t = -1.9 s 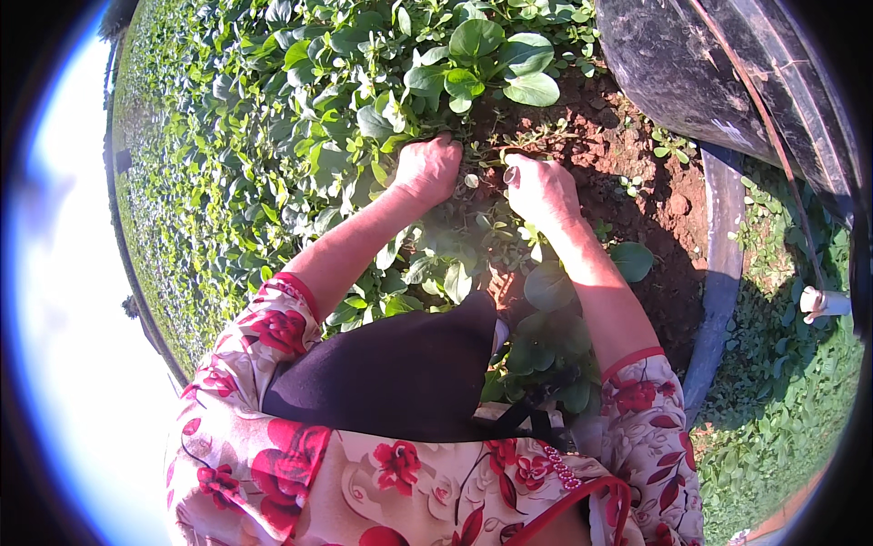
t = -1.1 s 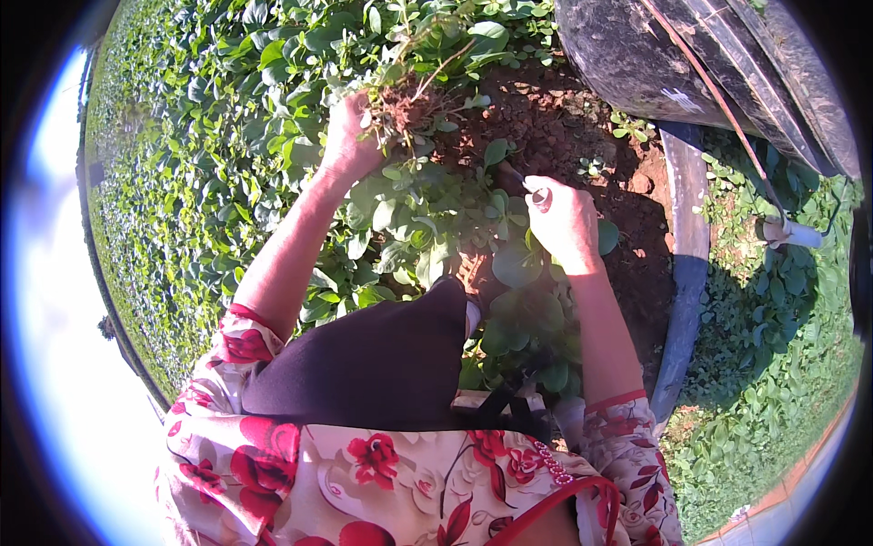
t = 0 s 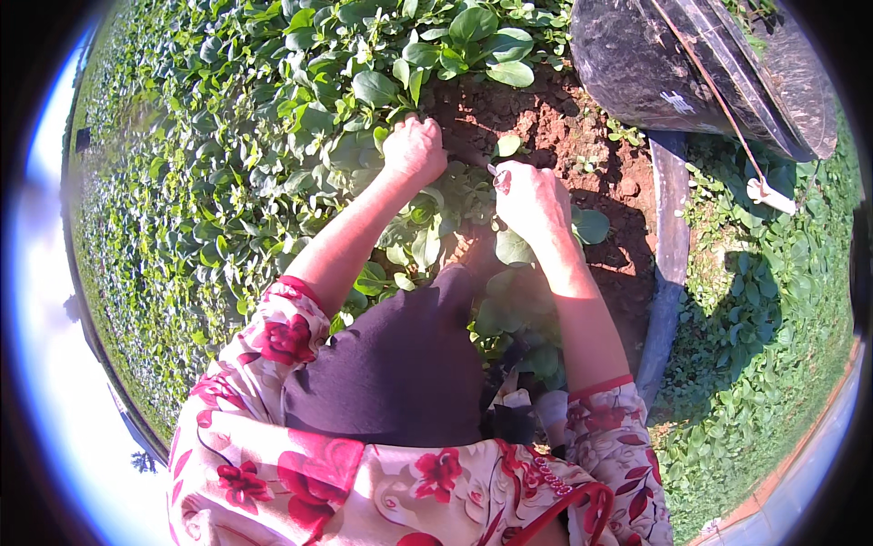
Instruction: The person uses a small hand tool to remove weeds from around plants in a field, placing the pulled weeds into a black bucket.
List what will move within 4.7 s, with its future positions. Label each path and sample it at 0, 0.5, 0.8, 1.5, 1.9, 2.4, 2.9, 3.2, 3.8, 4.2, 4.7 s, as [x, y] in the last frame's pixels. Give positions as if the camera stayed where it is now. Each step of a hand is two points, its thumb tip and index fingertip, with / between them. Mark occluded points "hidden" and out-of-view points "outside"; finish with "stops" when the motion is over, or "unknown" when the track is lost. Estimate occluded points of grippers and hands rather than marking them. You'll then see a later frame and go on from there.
small metal weeding knife: [488, 168] [468, 167] [467, 171] [479, 198] [491, 199] [521, 180] [521, 203] [531, 179] [490, 193] [502, 198] [523, 182]
bunch of thin green weeds: [420, 120] [419, 130] [417, 141] [420, 145] [423, 140] [443, 100] [464, 149] [463, 142] [457, 138] [456, 122] [500, 134]
left hand: [444, 148]/[427, 132] [433, 154]/[420, 142] [421, 153]/[420, 145] [422, 155]/[419, 154] [420, 163]/[419, 161] [441, 110]/[436, 108] [484, 169]/[465, 166] [473, 168]/[458, 163] [461, 166]/[449, 162] [461, 136]/[459, 135] [485, 154]/[497, 149]
right hand: [505, 185]/[500, 178] [476, 173]/[474, 169] [475, 181]/[472, 167] [489, 224]/[489, 222] [484, 200]/[485, 207] [535, 210]/[544, 198] [541, 233]/[539, 228] [552, 215]/[550, 207] [493, 202]/[493, 202] [509, 221]/[509, 212] [524, 191]/[530, 191]

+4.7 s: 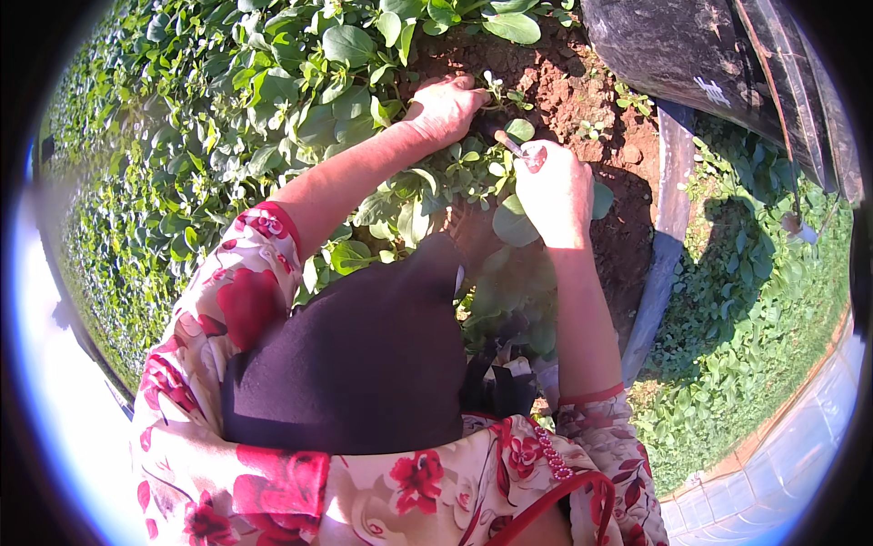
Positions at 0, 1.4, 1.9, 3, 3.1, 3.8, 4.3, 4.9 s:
small metal weeding knife: [516, 149] [537, 195] [567, 230] [547, 180] [538, 178] [502, 181] [504, 198] [493, 228]
bunch of thin green weeds: [484, 89] [517, 111] [498, 123] [463, 144] [468, 144] [456, 158] [444, 161] [421, 183]
left hand: [468, 111]/[481, 105] [522, 131]/[519, 135] [499, 153]/[481, 145] [446, 174]/[436, 159] [442, 175]/[436, 162] [428, 180]/[432, 174] [420, 177]/[431, 168] [405, 224]/[401, 215]
right hand: [518, 160]/[523, 158] [544, 208]/[550, 195] [584, 259]/[584, 245] [555, 181]/[542, 178] [545, 181]/[535, 176] [508, 189]/[506, 183] [523, 223]/[523, 210] [509, 274]/[507, 249]

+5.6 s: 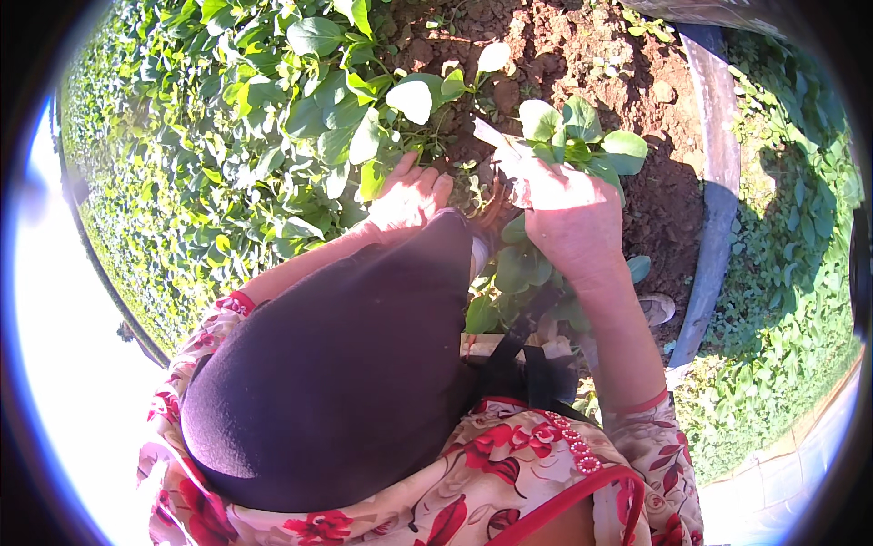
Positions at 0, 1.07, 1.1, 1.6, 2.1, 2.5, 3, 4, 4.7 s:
small metal weeding knife: [505, 147] [471, 183] [477, 188] [481, 129] [455, 131] [457, 142] [462, 139] [456, 149] [637, 133]
bunch of thin green weeds: [434, 162] [447, 144] [452, 151] [420, 132] [424, 139] [424, 145] [421, 144] [425, 130] [547, 103]
left hand: [442, 199]/[443, 178] [430, 172]/[428, 161] [433, 176]/[431, 165] [399, 144]/[399, 123] [400, 147]/[403, 128] [397, 153]/[399, 134] [390, 150]/[396, 130] [402, 127]/[405, 122] [513, 91]/[532, 76]
right hand: [526, 182]/[529, 170] [486, 194]/[490, 188] [492, 199]/[496, 193] [503, 157]/[502, 151] [466, 149]/[467, 145] [463, 153]/[461, 150] [472, 169]/[472, 163] [466, 169]/[466, 162] [645, 188]/[650, 168]

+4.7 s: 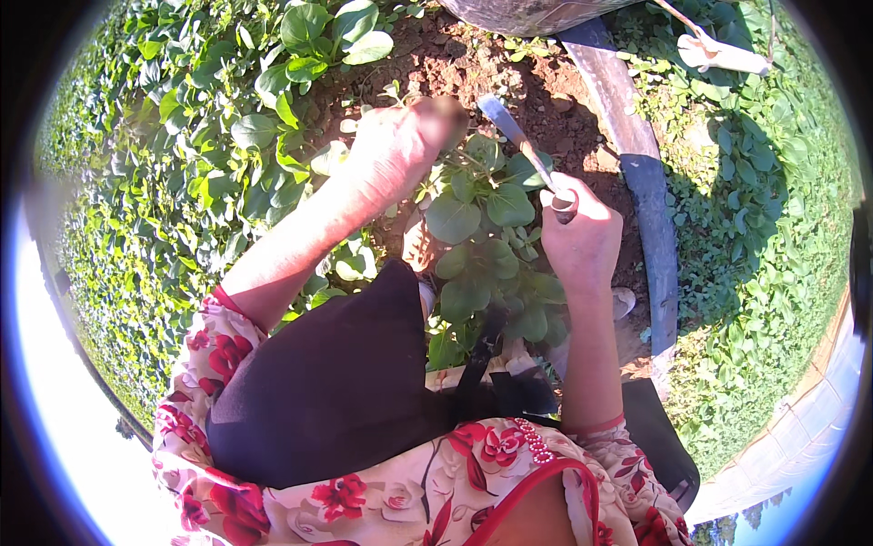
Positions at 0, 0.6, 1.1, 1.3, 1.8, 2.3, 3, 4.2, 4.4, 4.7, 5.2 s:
small metal weeding knife: [529, 152] [539, 136] [624, 227] [591, 218] [599, 214] [565, 240] [545, 204] [559, 283] [553, 278] [562, 278] [542, 287]
bunch of thin green weeds: [449, 150] [495, 113] [555, 162] [529, 169] [523, 117] [515, 198] [497, 177] [498, 241] [494, 251] [488, 263] [491, 252]
left hand: [418, 148]/[431, 131] [479, 98]/[482, 86] [534, 148]/[538, 131] [537, 149]/[516, 152] [507, 129]/[502, 113] [500, 191]/[497, 179] [477, 168]/[466, 167] [484, 250]/[474, 238] [480, 266]/[476, 259] [483, 258]/[484, 254] [474, 255]/[466, 256]
right hand: [548, 197]/[550, 178] [557, 160]/[557, 152] [644, 258]/[643, 245] [604, 239]/[603, 227] [611, 239]/[610, 222] [577, 264]/[575, 247] [559, 222]/[553, 207] [582, 304]/[580, 303] [576, 301]/[576, 300] [585, 293]/[582, 291] [565, 292]/[563, 287]

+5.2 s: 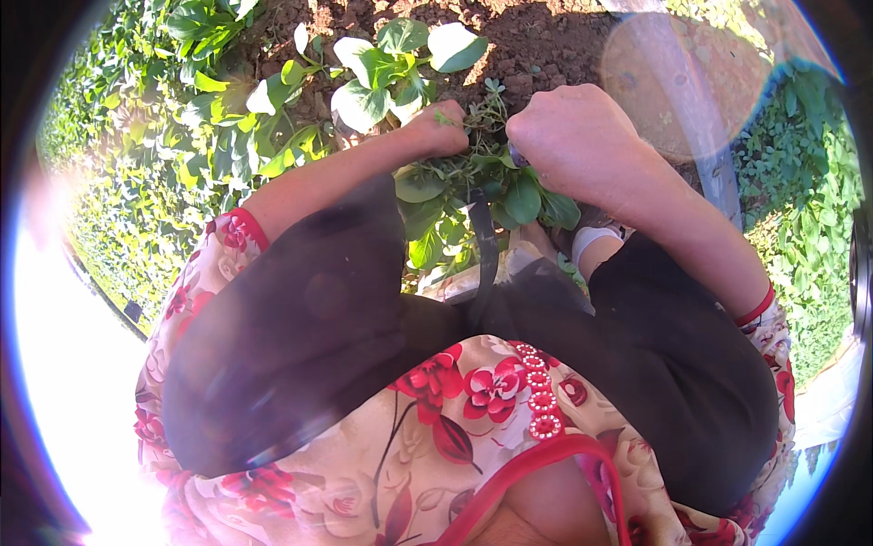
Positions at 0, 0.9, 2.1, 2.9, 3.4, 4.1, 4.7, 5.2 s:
small metal weeding knife: [516, 152] [557, 108] [509, 133] [505, 147] [519, 143] [527, 200] [502, 203] [536, 161]
bunch of thin green weeds: [480, 134] [444, 105] [467, 161] [466, 148] [424, 97] [443, 73] hidden hidden
left hand: [459, 141]/[454, 146] [445, 121]/[443, 126] [449, 158]/[450, 153] [442, 154]/[439, 145] [409, 96]/[415, 102] [436, 76]/[444, 85] unknown
right hand: [550, 153]/[546, 147] [573, 117]/[565, 106] [543, 141]/[533, 133] [528, 161]/[522, 152] [561, 146]/[555, 136] [577, 206]/[559, 196] [565, 196]/[559, 186] [596, 170]/[576, 154]

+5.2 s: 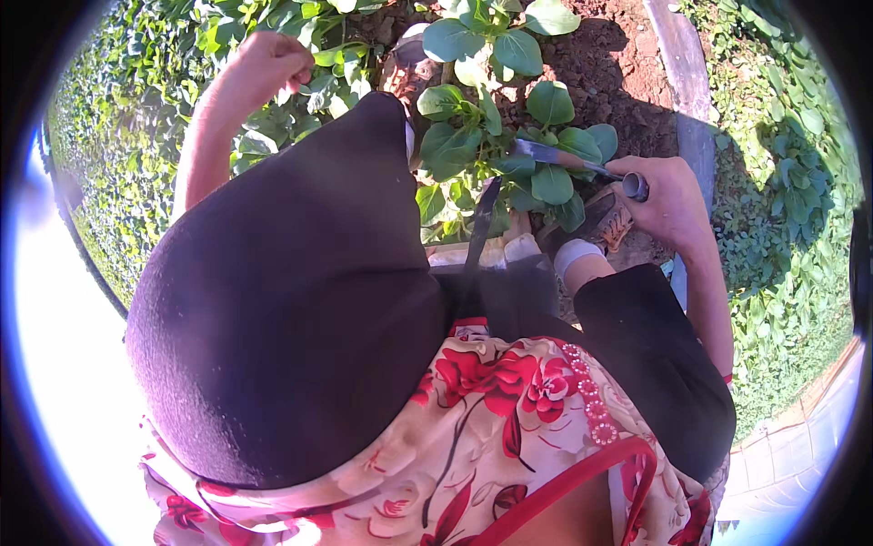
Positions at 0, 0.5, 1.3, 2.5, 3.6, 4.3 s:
small metal weeding knife: [576, 162] [496, 132] [495, 135] [473, 138] [513, 155] [537, 155]
small leafy weed sprigs: hidden hidden hidden hidden [446, 202] [465, 215]
left hand: [310, 43]/[307, 38] [444, 151]/[438, 141] [442, 140]/[439, 128] [433, 114]/[432, 101] [467, 175]/[465, 155] [505, 165]/[504, 147]
right hand: [622, 190]/[611, 170] [546, 152]/[526, 138] [518, 138]/[507, 131] [497, 128]/[489, 125] [541, 181]/[543, 176] [576, 182]/[572, 170]

